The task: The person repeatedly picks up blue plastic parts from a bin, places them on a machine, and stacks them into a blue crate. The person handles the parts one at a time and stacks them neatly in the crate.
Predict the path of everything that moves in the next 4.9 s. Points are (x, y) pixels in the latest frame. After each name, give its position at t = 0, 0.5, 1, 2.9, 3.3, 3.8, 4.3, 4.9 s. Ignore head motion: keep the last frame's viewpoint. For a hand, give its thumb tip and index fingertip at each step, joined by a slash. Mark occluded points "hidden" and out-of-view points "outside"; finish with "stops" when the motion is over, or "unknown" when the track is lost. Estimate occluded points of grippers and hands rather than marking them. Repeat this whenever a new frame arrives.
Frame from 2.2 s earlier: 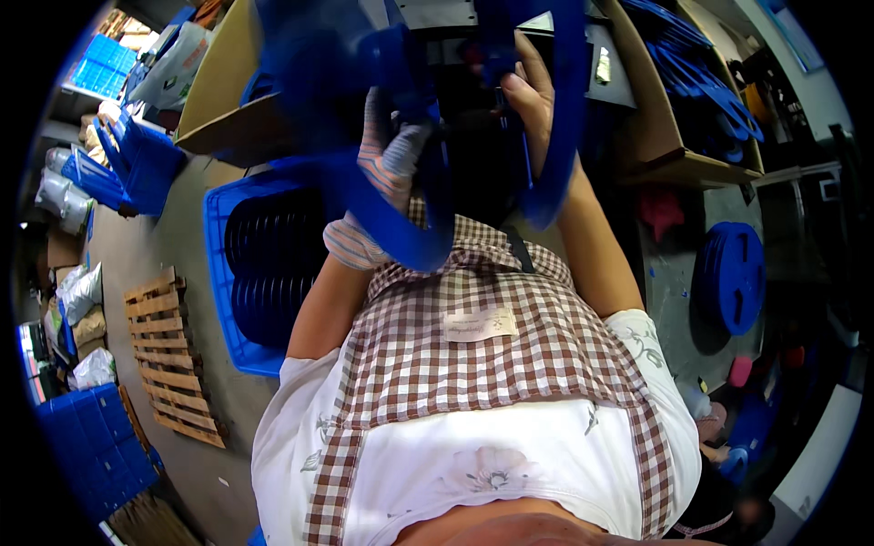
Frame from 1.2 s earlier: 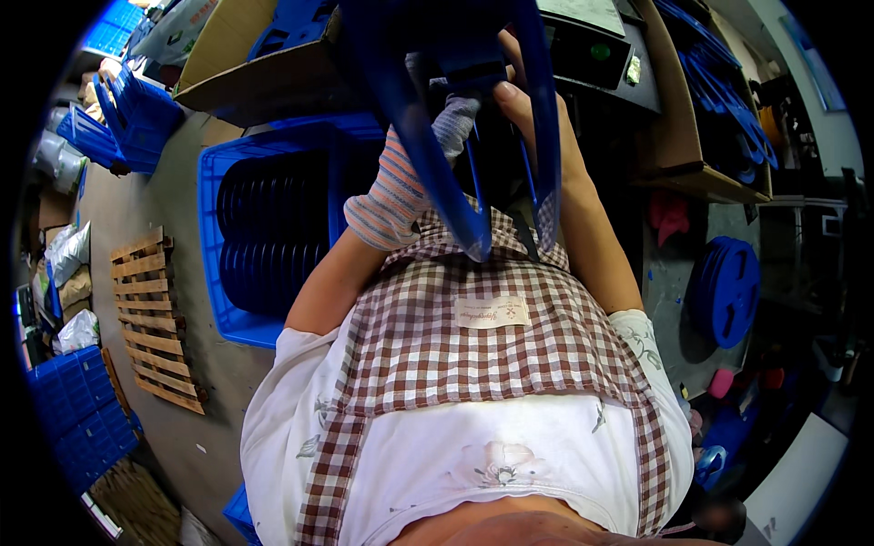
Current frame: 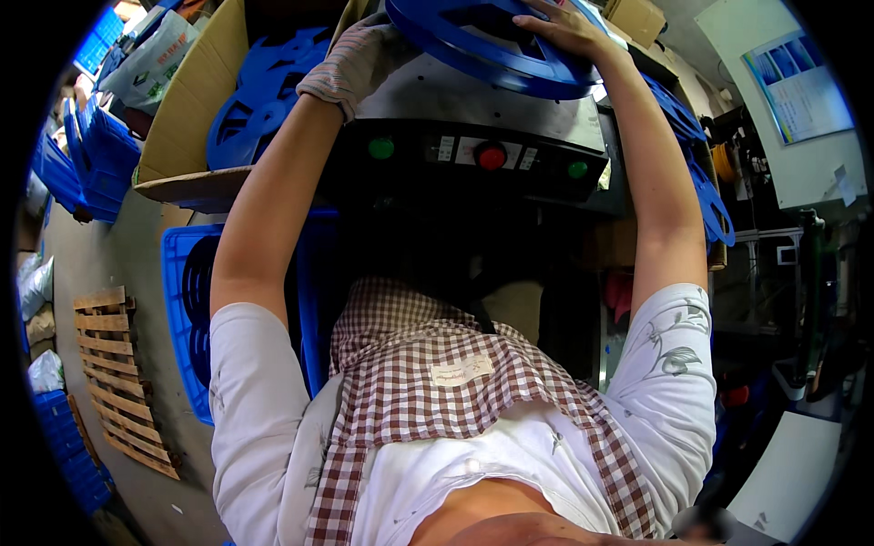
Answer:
blue plastic reel half: (485, 48) (490, 44) (490, 44) (190, 370) (256, 328) (227, 314) hidden hidden
blue plastic reel half: (498, 20) (498, 20) (498, 20) (184, 361) (260, 326) (232, 311) hidden hidden
blue plastic reel half: hidden hidden (699, 191) (681, 292) (638, 241) (665, 256) (734, 278) (695, 261)
blue plastic reel half: hidden hidden hidden hidden hidden hidden (267, 123) (184, 70)
left hand: (394, 27)/(406, 12) (367, 107)/(338, 65) (348, 148)/(327, 113) (125, 340)/(121, 322) (236, 304)/(231, 287) (224, 275)/(221, 261) (255, 145)/(236, 109) (149, 106)/(141, 55)
right hand: (518, 20)/outside (592, 88)/(624, 40) (585, 150)/(605, 119) (692, 306)/(668, 272) (672, 269)/(635, 232) (688, 294)/(655, 244) (731, 342)/(712, 283) (705, 313)/(655, 252)

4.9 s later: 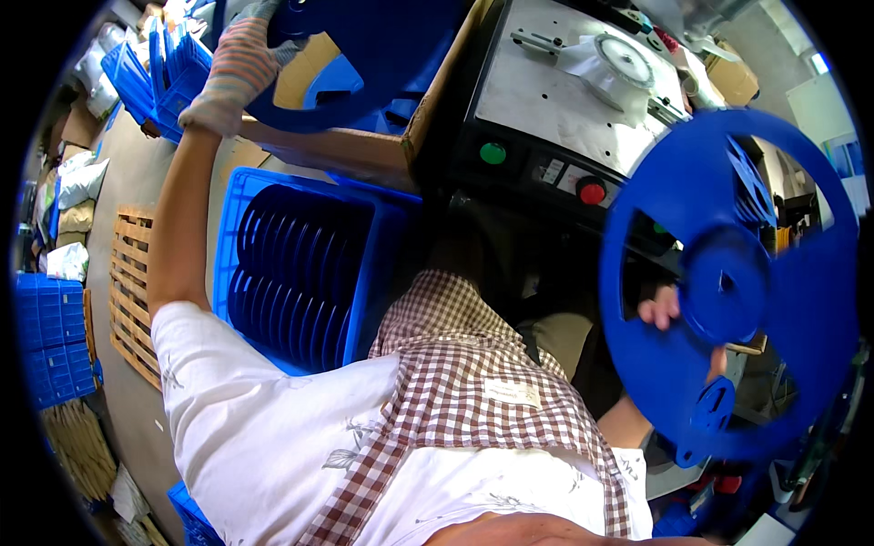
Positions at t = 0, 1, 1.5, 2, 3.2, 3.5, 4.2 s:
blue plastic reel half: (727, 283) (613, 223) (565, 227) (590, 221) (609, 222) (632, 233) (617, 114)
blue plastic reel half: (321, 20) (530, 179) (470, 167) (491, 166) (521, 179) (560, 198) (583, 137)
left hand: (279, 41)/outside (545, 245)/(542, 172) (521, 215)/(527, 187) (518, 222)/(525, 201) (545, 245)/(550, 186) (572, 251)/(553, 163) (503, 100)/(514, 84)
right hand: (729, 352)/(698, 285) (612, 233)/(629, 185) (571, 244)/(594, 185) (573, 241)/(589, 186) (580, 244)/(596, 185) (587, 248)/(606, 185) (645, 154)/(649, 106)

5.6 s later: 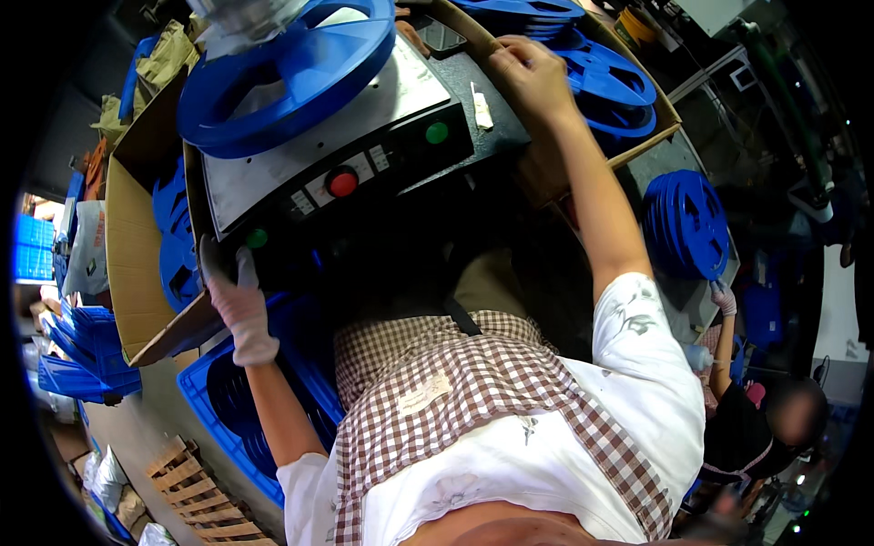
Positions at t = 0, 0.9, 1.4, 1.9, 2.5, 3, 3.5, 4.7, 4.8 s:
blue plastic reel half: (287, 55) (287, 55) (274, 66) (248, 261) (276, 425) hidden hidden hidden hidden
blue plastic reel half: (289, 82) (289, 82) (282, 80) (254, 271) (275, 425) hidden hidden hidden hidden
blue plastic reel half: (598, 72) (596, 115) (607, 186) (535, 204) (486, 189) (490, 209) (597, 200) (480, 189) (435, 228)
blue plastic reel half: hidden hidden hidden hidden hidden hidden (197, 267) (341, 222) (328, 245)
left hand: (241, 249)/(211, 234) (237, 178)/(223, 140) (202, 124)/(204, 112) unknown
right hand: (491, 62)/(499, 36) (609, 138)/(630, 113) (639, 210)/(596, 172) (604, 212)/(545, 174) (560, 187)/(498, 163) (595, 221)/(517, 174) (677, 267)/(611, 194) (379, 225)/(339, 209) (360, 255)/(323, 201)

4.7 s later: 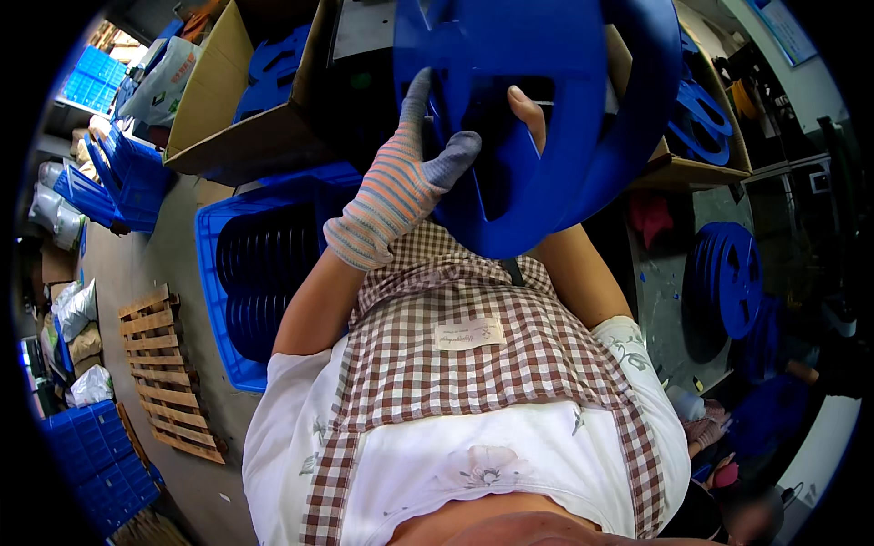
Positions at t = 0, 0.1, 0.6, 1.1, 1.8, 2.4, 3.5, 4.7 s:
blue plastic reel half: (621, 89) (579, 94) (434, 121) (473, 103) (485, 100) (539, 86) (444, 102) outside
blue plastic reel half: (478, 82) (457, 94) (353, 125) (373, 126) (395, 118) (448, 113) (380, 141) outside
left hand: (466, 143)/(422, 73) (461, 138)/(415, 71) (395, 155)/(382, 85) (404, 155)/(387, 93) (411, 147)/(401, 93) (420, 135)/(411, 88) (401, 170)/(408, 137) (356, 88)/(324, 60)
right hand: (517, 92)/(477, 77) (501, 91)/(472, 57) (442, 116)/(448, 58) (451, 117)/(454, 65) (450, 128)/(454, 69) (459, 127)/(459, 75) (480, 141)/(474, 54) (574, 59)/(600, 26)

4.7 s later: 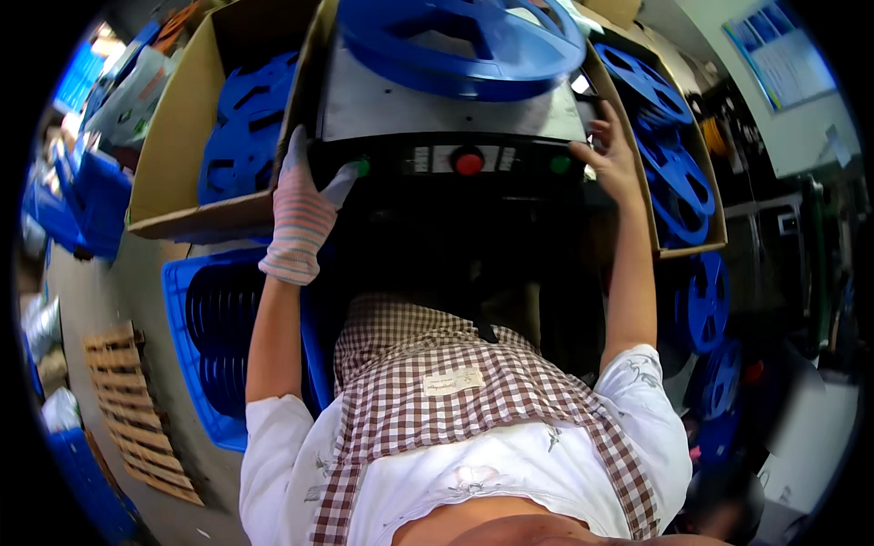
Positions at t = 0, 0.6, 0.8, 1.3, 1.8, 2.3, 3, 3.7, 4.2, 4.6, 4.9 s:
blue plastic reel half: (464, 20) (464, 20) (464, 20) (464, 20) (448, 20) (200, 391) (266, 368) (261, 379) (261, 380) (264, 359) (271, 356)
blue plastic reel half: (462, 48) (462, 48) (462, 48) (462, 48) (448, 47) (209, 397) (267, 372) (261, 381) (263, 382) (264, 361) (269, 357)
blue plastic reel half: (672, 171) (672, 171) (665, 177) (669, 198) (742, 258) (687, 257) (653, 217) (654, 220) (645, 221) (651, 234) (634, 230)
left hand: (339, 163)/(303, 126) (310, 217)/(297, 186) (303, 246)/(298, 218) (399, 92)/(419, 44) (382, 43)/(402, 21) (179, 370)/(164, 348) (209, 373)/(212, 353) (240, 352)/(248, 348) (214, 358)/(225, 367) (238, 328)/(241, 321) (269, 322)/(265, 309)
right hand: (572, 138)/(601, 99) (657, 139)/(681, 136) (650, 166)/(674, 168) (663, 198)/(684, 198) (727, 278)/(721, 249) (699, 302)/(675, 252) (686, 272)/(645, 217) (692, 271)/(643, 220) (685, 264)/(632, 220) (682, 261)/(627, 216) (679, 273)/(621, 222)

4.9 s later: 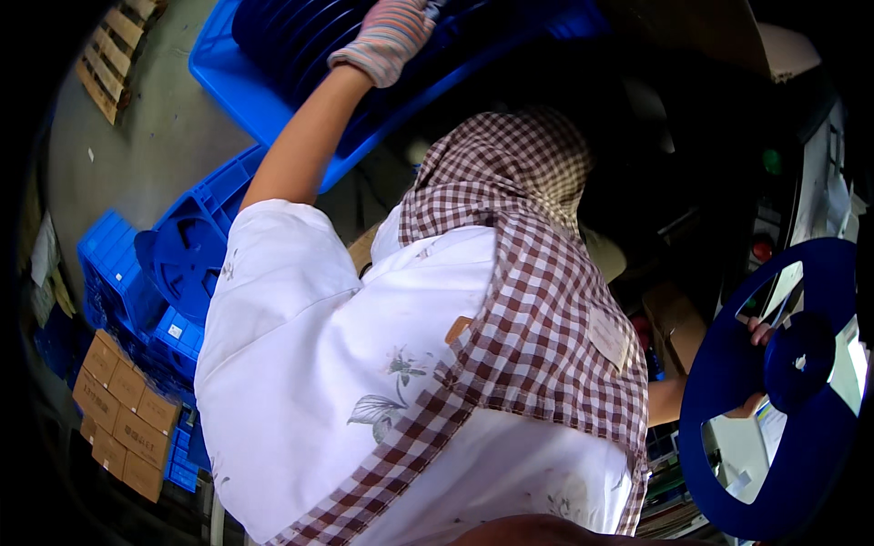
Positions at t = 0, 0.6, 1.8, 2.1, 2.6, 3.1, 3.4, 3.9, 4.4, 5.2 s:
blue plastic reel half: (798, 363) (806, 362) (762, 429) (779, 403) (769, 311) (799, 258) (783, 227) (786, 251) (806, 301) (793, 275)
blue plastic reel half: hidden hidden outside hidden (794, 226) (797, 126) (767, 110) (752, 125) (792, 222) (772, 181)
left hand: (423, 7)/outside (403, 5)/outside outside unknown
right hand: (764, 405)/(783, 343) (775, 404)/(798, 341) (728, 459)/(752, 406) (742, 443)/(769, 375) (789, 286)/(787, 215) (794, 265)/(816, 237) (790, 256)/(816, 217) (787, 253)/(804, 202) (779, 254)/(814, 215) (778, 251)/(809, 209)

